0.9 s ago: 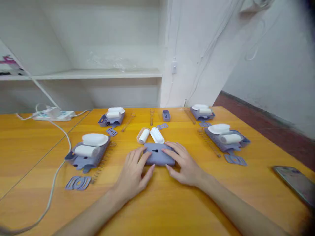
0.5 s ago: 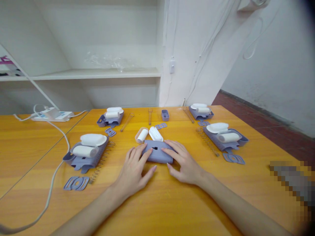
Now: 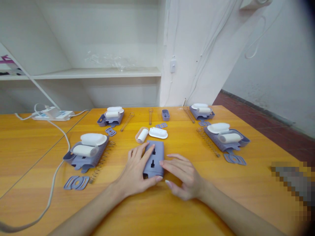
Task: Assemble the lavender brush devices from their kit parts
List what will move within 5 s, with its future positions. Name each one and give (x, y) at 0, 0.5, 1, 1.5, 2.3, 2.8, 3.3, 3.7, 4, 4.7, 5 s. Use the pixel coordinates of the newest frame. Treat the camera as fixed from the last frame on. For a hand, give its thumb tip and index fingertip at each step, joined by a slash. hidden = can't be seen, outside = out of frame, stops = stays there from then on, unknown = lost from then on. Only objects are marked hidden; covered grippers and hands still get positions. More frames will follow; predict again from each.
lavender brush body shell: (154, 159) (154, 160) (154, 160) (153, 162) (153, 161) (153, 161) (153, 161) (148, 154) (147, 153) (150, 149) (150, 149)
white lint roller: (143, 136) (143, 136) (143, 136) (141, 136) (140, 133) (139, 134) (138, 130) (159, 123) (173, 141) (167, 146) (167, 147)
left hand: (159, 178)/(156, 147) (158, 181)/(156, 165) (157, 181)/(158, 162) (157, 180)/(157, 162) (156, 180)/(157, 162) (156, 179)/(157, 162) (153, 176)/(157, 161) (148, 168)/(149, 161) (150, 163)/(145, 148) (146, 159)/(150, 145) (146, 159)/(149, 144)
right hand: (169, 184)/(161, 167) (174, 156)/(169, 147) (157, 140)/(153, 134) (133, 141)/(142, 131) (136, 138)/(143, 130) (139, 136)/(141, 125) (135, 134)/(137, 128) (156, 122)/(155, 117) (173, 134)/(174, 130) (168, 140)/(169, 137) (167, 141)/(168, 139)

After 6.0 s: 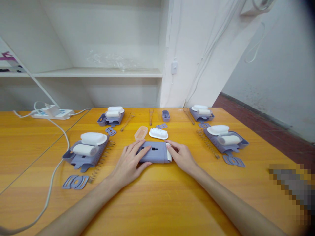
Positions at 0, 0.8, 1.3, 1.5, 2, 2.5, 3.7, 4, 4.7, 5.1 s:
lavender brush body shell: (153, 152) (150, 153) (150, 156) (150, 157) (149, 156) (149, 158) (150, 158) (151, 158) (148, 157) (147, 157)
white lint roller: (169, 152) (164, 154) (164, 156) (164, 156) (164, 156) (163, 159) (165, 159) (166, 158) (163, 157) (162, 156)
left hand: (148, 162)/(151, 147) (149, 162)/(146, 141) (150, 166)/(145, 145) (149, 165)/(144, 145) (149, 165)/(144, 146) (146, 164)/(144, 147) (148, 165)/(145, 146) (148, 165)/(146, 148) (148, 164)/(142, 145) (148, 164)/(141, 145)
right hand: (168, 146)/(164, 143) (164, 164)/(163, 143) (161, 167)/(163, 143) (163, 166)/(163, 143) (162, 166)/(163, 144) (163, 165)/(164, 146) (164, 165)/(165, 145) (165, 166)/(165, 145) (162, 169)/(167, 148) (161, 172)/(162, 151)

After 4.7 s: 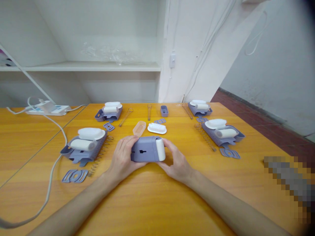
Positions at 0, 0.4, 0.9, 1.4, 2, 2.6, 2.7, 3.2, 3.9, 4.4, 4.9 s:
lavender brush body shell: (146, 150) (144, 150) (144, 147) (149, 147) (155, 136) stops
white lint roller: (160, 149) (159, 149) (158, 143) (162, 144) (168, 132) stops
clear plastic roller cap: (139, 128) (139, 128) (139, 128) (139, 128) (139, 125) (134, 127) (138, 123) (164, 144) (177, 138) (175, 136) (177, 134)
left hand: (146, 157)/(140, 138) (146, 157)/(139, 139) (146, 156)/(137, 136) (151, 160)/(146, 137) (154, 139)/(148, 126) (134, 132)/(135, 127) (136, 134)/(139, 129) (157, 156)/(164, 150) (156, 143)/(153, 132) (156, 143)/(149, 130) (155, 143)/(149, 130)
right hand: (159, 161)/(165, 140) (159, 164)/(159, 144) (175, 140)/(169, 135) (166, 144)/(166, 133) (166, 144)/(163, 134) (167, 143)/(165, 132) (165, 144)/(165, 131) (163, 151)/(160, 137) (180, 130)/(177, 129) (173, 137)/(170, 130) (181, 129)/(177, 125)

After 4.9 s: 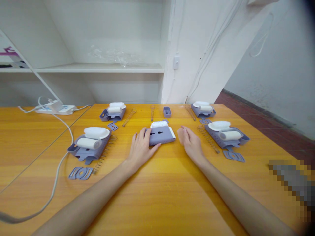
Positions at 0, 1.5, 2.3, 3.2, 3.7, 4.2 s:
clear plastic roller cap: (181, 135) (175, 134) (175, 133) (176, 133) (174, 135) (173, 135)
left hand: (159, 143)/(153, 130) (158, 143)/(152, 127) (156, 142)/(152, 126) (157, 143)/(153, 127) (156, 144)/(153, 129) (157, 144)/(158, 134)
right hand: (185, 130)/(181, 127) (172, 141)/(177, 126) (174, 139)/(176, 126) (171, 146)/(175, 127) (168, 147)/(171, 130) (172, 141)/(173, 129)

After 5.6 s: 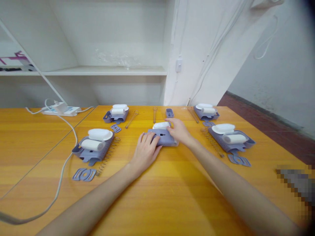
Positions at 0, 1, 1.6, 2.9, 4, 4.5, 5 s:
white oval brush head: (161, 126) (159, 130) (160, 132) (161, 133) stops
left hand: (160, 146)/(160, 138) (159, 145)/(156, 137) (160, 145)/(153, 129) (159, 144)/(154, 132) (149, 135)/(150, 133) (160, 147)/(160, 139) (162, 148)/(164, 143)
right hand: (168, 126)/(164, 120) (162, 133)/(158, 125) (163, 136)/(162, 124) (163, 139)/(165, 129) (183, 123)/(174, 124) (184, 122)/(174, 124) (178, 119)/(171, 123)

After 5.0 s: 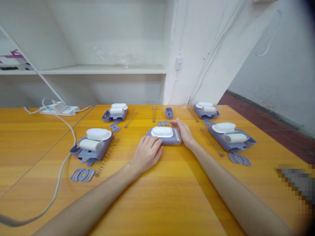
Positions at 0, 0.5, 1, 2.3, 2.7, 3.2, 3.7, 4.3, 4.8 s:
lavender brush body shell: (164, 139) (164, 139) (163, 138) (163, 138) (158, 135) (155, 127) (152, 120) stops
white lint roller: (177, 136) (177, 136) (177, 136) (176, 135) (169, 136) (165, 129) (163, 119) stops
clear plastic roller cap: (179, 137) (179, 137) (178, 138) (177, 136) (170, 137) (166, 131) (164, 120) stops
white oval brush head: (162, 132) (162, 132) (161, 131) (161, 131) (156, 128) (154, 120) (151, 114) stops
metal coil spring: (155, 114) (155, 114) (155, 114) (160, 117) (175, 122) (175, 126) (170, 125) (180, 121) (178, 125)
small lavender slotted plate: (163, 123) (166, 124) hidden (168, 124) (168, 124) (174, 127) (171, 134) (167, 134) (160, 130)
left hand: (161, 148)/(163, 143) (160, 148)/(163, 144) (161, 148)/(162, 145) (161, 148)/(161, 145) (155, 142)/(152, 139) (158, 143)/(159, 134) (164, 134)/(162, 122) (166, 138)/(162, 137) (161, 133)/(162, 132)
right hand: (178, 119)/(170, 123) (174, 121)/(171, 125) (159, 120)/(152, 117) (168, 121)/(164, 120) (178, 126)/(173, 122) (176, 129)/(175, 123) (173, 129)/(171, 126) (179, 125)/(175, 117) (177, 123)/(179, 122)

